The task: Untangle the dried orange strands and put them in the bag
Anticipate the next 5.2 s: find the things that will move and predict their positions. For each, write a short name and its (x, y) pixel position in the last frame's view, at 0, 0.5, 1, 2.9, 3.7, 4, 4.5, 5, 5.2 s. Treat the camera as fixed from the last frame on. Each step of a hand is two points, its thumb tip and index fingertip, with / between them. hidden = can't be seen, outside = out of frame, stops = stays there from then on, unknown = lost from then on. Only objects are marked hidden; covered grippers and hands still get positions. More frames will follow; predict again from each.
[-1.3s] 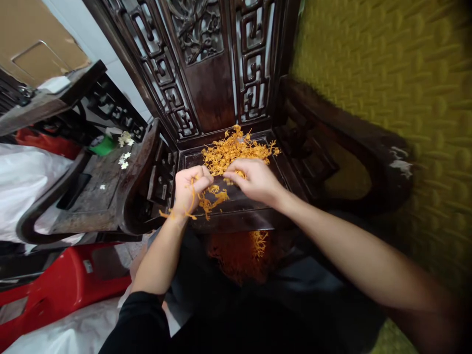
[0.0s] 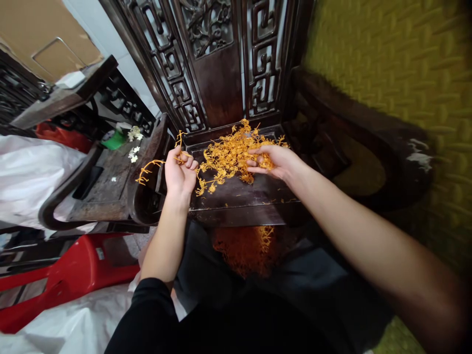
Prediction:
orange branching sprig: (188, 167) (195, 173) (205, 166) (230, 190) (236, 191) (226, 164) (219, 180) (212, 174) (213, 173)
handful of small orange pieces: (264, 161) hidden hidden hidden (301, 114) (283, 132) (240, 165) (239, 172) (258, 153)
left hand: (182, 144)/(179, 159) (188, 144)/(182, 162) (210, 148)/(202, 159) (245, 167)/(239, 183) (246, 167)/(237, 180) (220, 149)/(227, 149) (222, 160)/(231, 146) (202, 150)/(215, 139) (201, 152)/(211, 150)
right hand: (254, 153)/(252, 150) (226, 173)/(227, 175) (236, 164)/(235, 164) unknown

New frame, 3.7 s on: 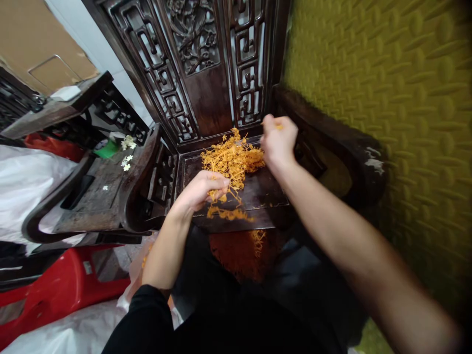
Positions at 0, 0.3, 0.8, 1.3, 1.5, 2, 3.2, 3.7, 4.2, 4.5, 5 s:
orange branching sprig: (223, 197) (215, 172) (209, 187) (202, 181) (202, 180) (193, 182) (183, 178) (192, 187) (184, 188) (180, 179) (245, 209)
handful of small orange pieces: (278, 128) (264, 143) (227, 172) (227, 179) (244, 161) (256, 148) hidden (234, 174) (285, 134) (261, 156) (252, 163)
left hand: (232, 174)/(224, 186) (209, 158)/(216, 158) (211, 168)/(220, 155) (192, 159)/(204, 149) (191, 161)/(200, 159) (175, 158)/(177, 158) (168, 162)/(164, 167) (183, 166)/(183, 167) (171, 164)/(166, 170) (160, 162)/(160, 169) (234, 224)/(251, 218)
right hand: (258, 119)/(256, 132) (248, 138)/(244, 137) (215, 179)/(212, 163) (217, 180)/(219, 182) (227, 158)/(233, 167) (241, 148)/(239, 143) (250, 149)/(252, 153) (221, 184)/(219, 178) (266, 134)/(268, 137) (236, 159)/(235, 167) (217, 166)/(230, 174)

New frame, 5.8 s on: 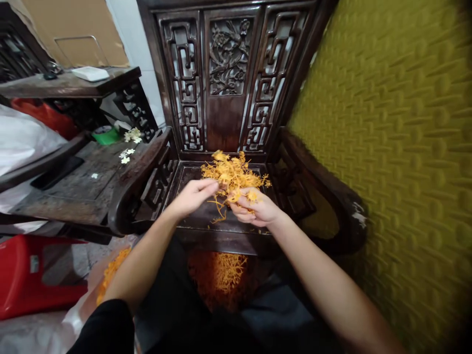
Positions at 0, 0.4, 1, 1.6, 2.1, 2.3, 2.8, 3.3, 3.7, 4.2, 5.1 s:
orange branching sprig: (221, 182) (212, 178) (213, 185) (214, 188) (217, 190) (218, 192) (211, 191) (213, 197) (218, 208) (223, 219) (216, 230)
handful of small orange pieces: (249, 198) (237, 196) (236, 200) (243, 196) (253, 186) (256, 182) (266, 183) (257, 189) (259, 181) (248, 198) (268, 189)
left hand: (216, 185)/(220, 188) (215, 178)/(216, 182) (220, 176)/(216, 183) (232, 184)/(225, 191) (237, 190)/(223, 191) (226, 189)/(215, 189) (223, 191)/(215, 194) (230, 198)/(222, 199) (231, 210)/(223, 205) (236, 229)/(228, 220) (226, 229)/(225, 223)
right hand: (238, 197)/(237, 202) (219, 202)/(220, 188) (224, 197)/(221, 191) (233, 187)/(232, 196) (234, 181)/(232, 189) (255, 168)/(254, 180) (261, 171)/(258, 166) (252, 175)/(251, 170) (245, 173)/(250, 181) (235, 193)/(236, 194) (265, 168)/(265, 172)

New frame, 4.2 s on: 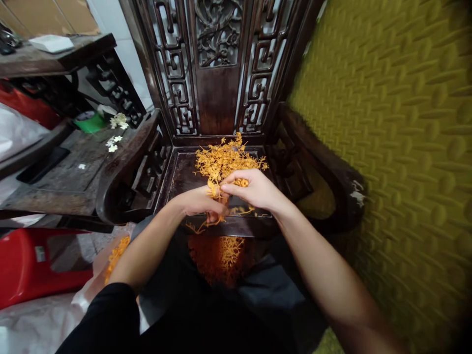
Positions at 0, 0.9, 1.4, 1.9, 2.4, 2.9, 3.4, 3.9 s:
orange branching sprig: (218, 205) (212, 215) (199, 216) (212, 233) (246, 276) stops
handful of small orange pieces: (240, 182) (262, 171) (218, 194) (303, 152) (240, 177) (104, 250) hidden hidden
left hand: (228, 214)/(220, 205) (219, 214)/(218, 208) (211, 209)/(210, 208) (228, 245)/(230, 234) (244, 196)/(239, 178) (120, 229)/(123, 228) unknown
right hand: (226, 177)/(228, 178) (258, 148)/(259, 152) (209, 200)/(200, 186) (241, 153)/(239, 154) (245, 164)/(213, 179) (237, 195)/(196, 219) unknown

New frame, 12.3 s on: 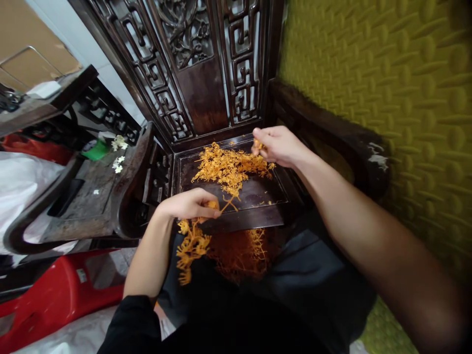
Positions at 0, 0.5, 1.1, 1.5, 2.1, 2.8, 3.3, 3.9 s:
orange branching sprig: (199, 221) (211, 197) (213, 185) (214, 177) (212, 181) (213, 180) (211, 182) (224, 168)
handful of small orange pieces: (259, 146) (228, 180) (274, 135) hidden hidden (255, 153) (267, 143) (243, 157)
left hand: (221, 215)/(214, 219) (222, 192)/(219, 162) (215, 170)/(210, 170) (213, 173)/(197, 164) (222, 177)/(206, 168) (215, 176)/(196, 170) (212, 178)/(194, 173) (224, 169)/(224, 171)
right hand: (249, 126)/(255, 145) (219, 183)/(225, 190) (271, 112)/(268, 126) (232, 145)/(235, 166) (214, 168)/(228, 177) (246, 133)/(241, 137) (255, 127)/(255, 137) (244, 129)/(234, 145)

